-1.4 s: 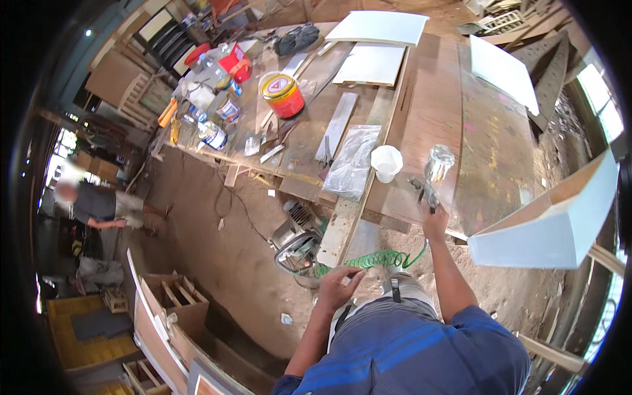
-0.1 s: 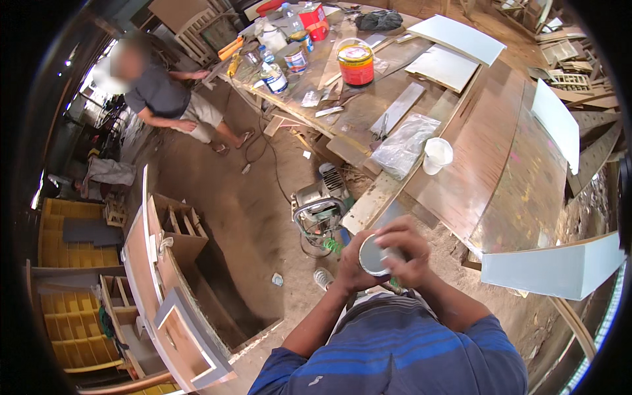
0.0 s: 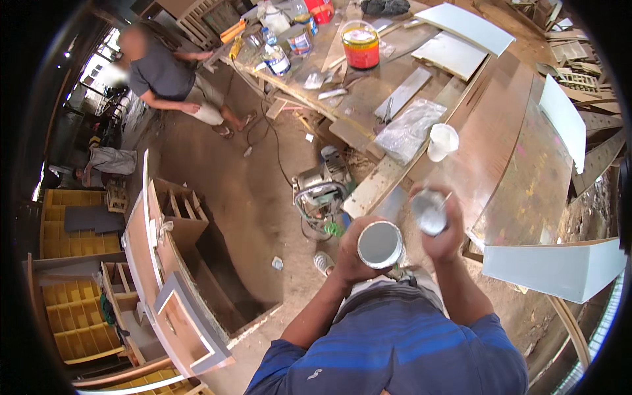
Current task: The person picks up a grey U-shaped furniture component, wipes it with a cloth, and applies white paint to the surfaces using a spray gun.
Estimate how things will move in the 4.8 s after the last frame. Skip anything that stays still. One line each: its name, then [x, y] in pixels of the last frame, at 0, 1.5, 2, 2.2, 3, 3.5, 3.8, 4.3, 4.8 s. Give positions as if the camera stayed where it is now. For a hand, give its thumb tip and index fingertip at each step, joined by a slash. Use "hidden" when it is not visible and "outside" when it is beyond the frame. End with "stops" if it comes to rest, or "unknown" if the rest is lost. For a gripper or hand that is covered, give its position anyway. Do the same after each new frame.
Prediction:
metal spray gun with paint cup: [381, 251] [276, 276] [294, 258] [328, 246] [325, 253] [304, 263] [281, 276] [211, 289] [175, 287]
round paint-stained cup lid: [430, 211] [458, 189] [458, 189] [459, 188] [291, 255] [254, 273] [222, 292] [165, 314] [143, 306]
left hand: [395, 256]/[383, 223] [292, 276]/[256, 262] [311, 258]/[284, 238] [345, 255]/[320, 226] [340, 255]/[314, 228] [313, 259]/[283, 240] [289, 270]/[258, 255] [215, 284]/[195, 278] [163, 291]/[150, 294]
right hand: [449, 203]/[427, 189] [346, 215]/[341, 207] [458, 180]/[475, 163] [452, 195]/[470, 172] [334, 262]/[331, 229] [299, 277]/[296, 257] [273, 285]/[256, 270] [193, 300]/[181, 283] [207, 297]/[206, 296]

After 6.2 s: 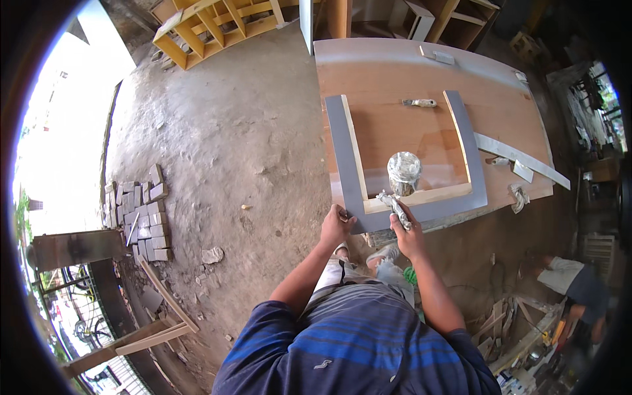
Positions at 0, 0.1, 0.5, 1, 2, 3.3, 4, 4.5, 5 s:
metal spray gun with paint cup: [400, 193] [395, 191] [389, 164] [381, 120] [392, 136] [409, 166] [410, 228] [410, 218] [422, 229]
round paint-stained cup lid: [404, 165] [399, 161] [391, 133] [380, 90] [393, 106] [415, 133] [416, 197] [419, 189] [436, 205]
right hand: [393, 216]/[394, 203] [389, 212]/[391, 200] [383, 185]/[385, 175] [376, 138]/[376, 131] [386, 155]/[386, 149] [401, 190]/[402, 179] [406, 250]/[407, 238] [404, 240]/[405, 228] [409, 247]/[412, 239]

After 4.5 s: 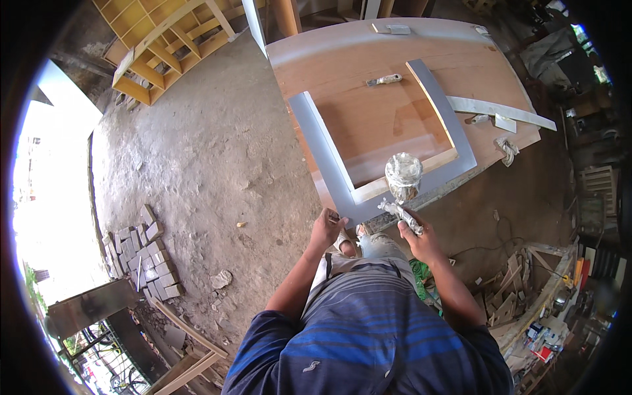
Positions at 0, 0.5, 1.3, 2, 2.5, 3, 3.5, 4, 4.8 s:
metal spray gun with paint cup: [401, 199] [417, 207] [399, 215] [408, 212] [419, 212] [406, 212] [401, 211] [432, 206] [425, 203]
round paint-stained cup lid: [404, 168] [424, 180] [406, 188] [417, 188] [428, 187] [412, 187] [406, 186] [444, 181] [435, 176]
right hand: [400, 223]/[399, 210] [408, 229]/[408, 219] [395, 240]/[393, 233] [400, 237]/[401, 225] [410, 235]/[411, 225] [400, 239]/[400, 227] [398, 239]/[399, 225] [422, 226]/[422, 218] [417, 223]/[414, 215]

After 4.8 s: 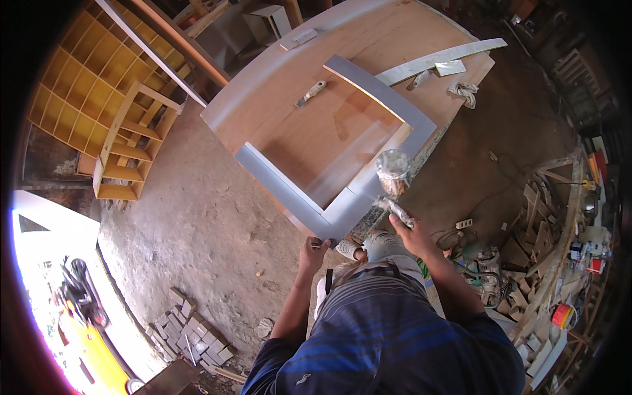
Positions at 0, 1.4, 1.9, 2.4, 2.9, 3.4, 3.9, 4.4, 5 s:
metal spray gun with paint cup: [393, 194] [429, 160] [437, 145] [446, 142] [432, 150] [448, 141] [417, 167] [449, 134] [450, 134]
round paint-stained cup lid: [392, 163] [433, 130] [441, 118] [450, 115] [434, 120] [451, 112] [417, 136] [452, 106] [452, 106]
right hand: [392, 218]/[389, 209] [423, 180]/[426, 187] [433, 166]/[433, 165] [439, 162]/[437, 162] [432, 168]/[434, 181] [441, 158]/[441, 156] [419, 188]/[417, 189] [443, 150]/[443, 155] [445, 151]/[444, 159]

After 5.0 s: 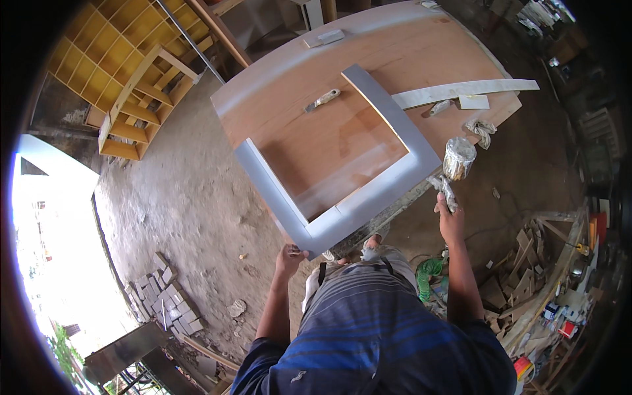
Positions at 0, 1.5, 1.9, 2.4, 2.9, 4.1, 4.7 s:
metal spray gun with paint cup: [451, 178] [368, 229] [409, 218] [359, 237] [387, 221] [279, 134] [335, 200]
round paint-stained cup lid: [461, 149] [370, 198] [421, 188] [360, 207] [393, 192] [264, 101] [324, 169]
right hand: [441, 194]/[439, 200] [366, 253]/[366, 247] [395, 237]/[397, 241] [358, 262]/[359, 251] [379, 244]/[381, 245] [277, 158]/[280, 149] [342, 227]/[341, 213]

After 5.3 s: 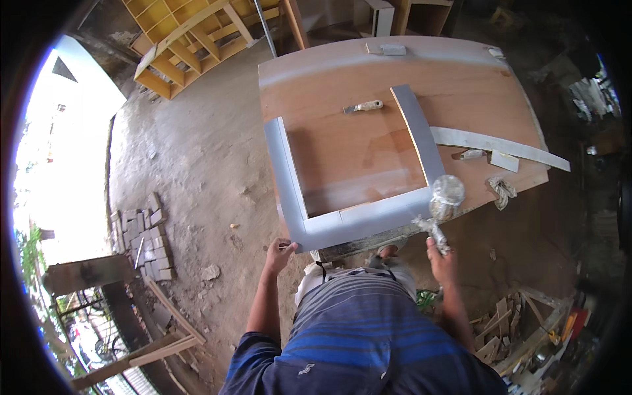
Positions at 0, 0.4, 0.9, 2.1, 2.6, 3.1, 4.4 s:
metal spray gun with paint cup: [439, 217] [454, 195] [445, 194] [473, 186] [457, 181] [425, 174] hidden
round paint-stained cup lid: [448, 190] [455, 168] [448, 163] [483, 154] [460, 149] hidden hidden
grey U-shaped furniture component: [368, 219] [361, 224] [366, 219] [345, 193] [444, 162] [468, 201] [483, 207]
left hand: [296, 243]/[290, 243] [295, 253]/[283, 250] [294, 244]/[289, 244] [238, 198]/[245, 198] [428, 149]/[362, 119] [481, 222]/[440, 184] [510, 244]/[438, 207]
right hand: [430, 239]/[428, 250] [454, 216]/[449, 212] [444, 220]/[438, 221] [472, 208]/[465, 213] [459, 203]/[452, 205] [419, 179]/[413, 180] [454, 120]/[451, 116]

